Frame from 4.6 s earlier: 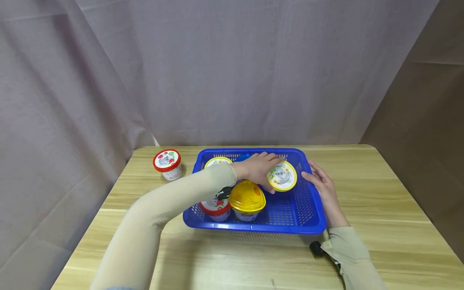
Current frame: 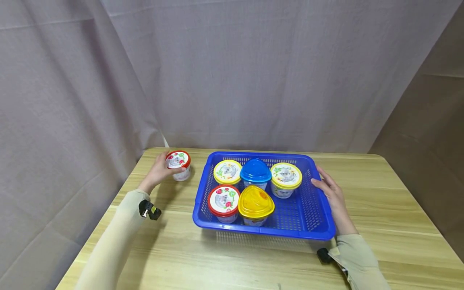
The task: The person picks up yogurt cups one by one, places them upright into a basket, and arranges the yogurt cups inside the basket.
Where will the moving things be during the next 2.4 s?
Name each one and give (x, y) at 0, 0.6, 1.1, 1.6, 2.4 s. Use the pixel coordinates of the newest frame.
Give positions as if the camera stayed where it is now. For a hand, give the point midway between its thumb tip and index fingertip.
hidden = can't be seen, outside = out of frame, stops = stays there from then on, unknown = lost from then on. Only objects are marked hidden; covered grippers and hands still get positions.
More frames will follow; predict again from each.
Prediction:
yogurt cup with round red-rimmed lid: (179, 164) (179, 164) (178, 164) (177, 162) (183, 131)
left hand: (185, 159) (182, 160) (183, 161) (184, 158) (188, 127)

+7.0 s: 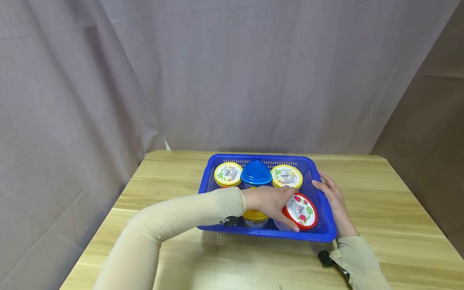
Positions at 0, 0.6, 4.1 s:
left hand: (307, 208) (301, 210) (213, 182)

